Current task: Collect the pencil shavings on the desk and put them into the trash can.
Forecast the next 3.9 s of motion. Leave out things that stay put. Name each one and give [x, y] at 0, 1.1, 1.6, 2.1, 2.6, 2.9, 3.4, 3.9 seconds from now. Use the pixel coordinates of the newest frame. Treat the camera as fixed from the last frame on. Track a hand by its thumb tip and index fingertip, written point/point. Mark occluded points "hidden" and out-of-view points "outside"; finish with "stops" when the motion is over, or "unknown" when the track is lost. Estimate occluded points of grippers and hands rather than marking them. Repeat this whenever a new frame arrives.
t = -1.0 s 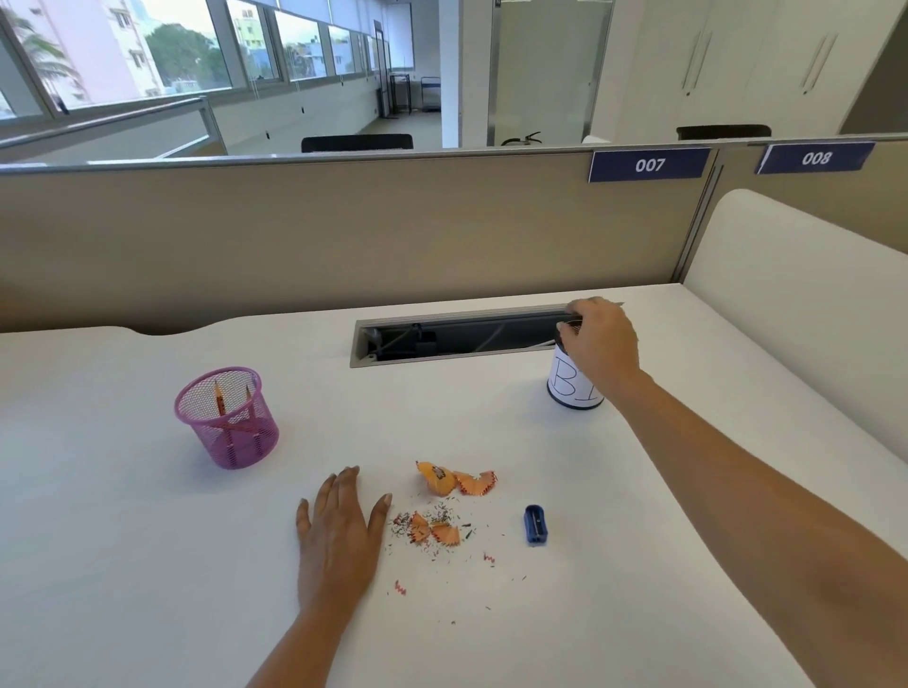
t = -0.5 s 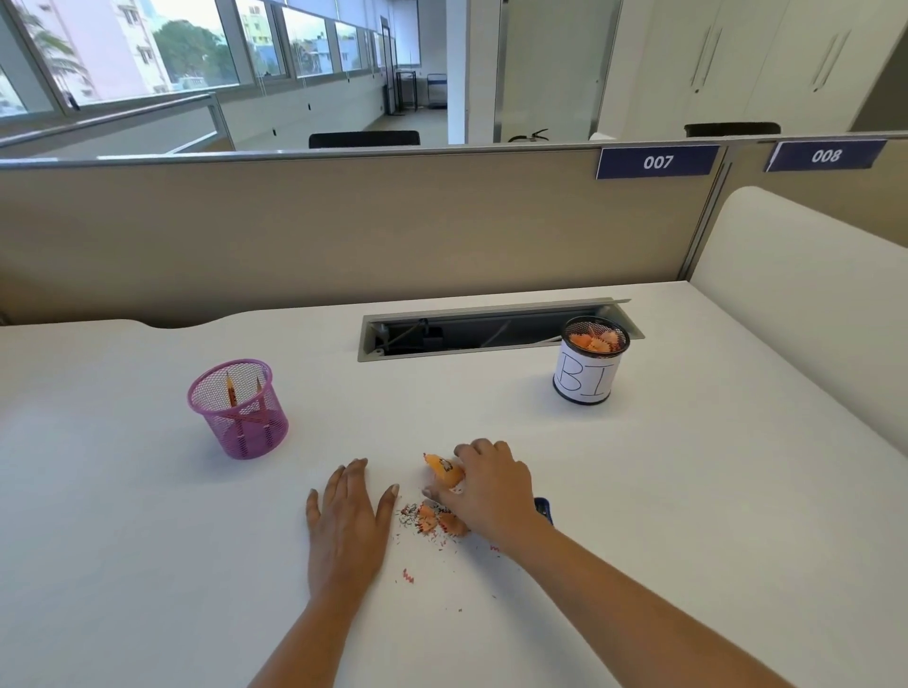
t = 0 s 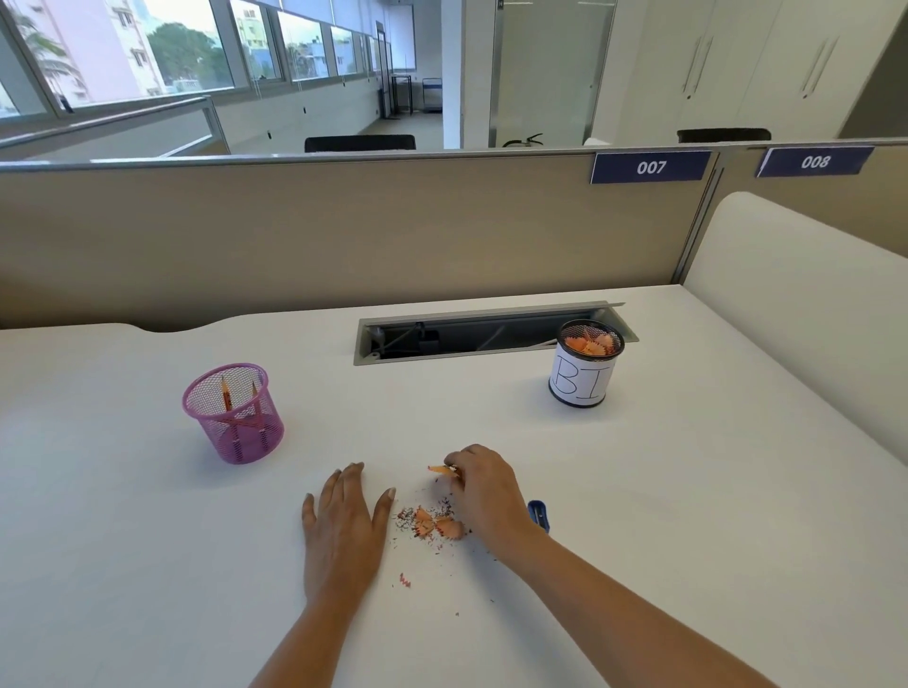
large orange pencil shavings: [445, 470] [573, 332] [588, 339] [588, 339] [588, 339] [588, 339] [588, 339] hidden
smaller orange pencil shavings: [437, 525] [437, 525] [437, 525] [429, 523] [419, 526] [418, 502] [430, 510] [571, 326]
right hand: [454, 464]/[443, 450] [572, 331]/[575, 330] [439, 501]/[431, 481] [441, 515]/[439, 505] [412, 508]/[408, 505] [412, 491]/[413, 488] [429, 512]/[428, 507] [574, 315]/[575, 316]

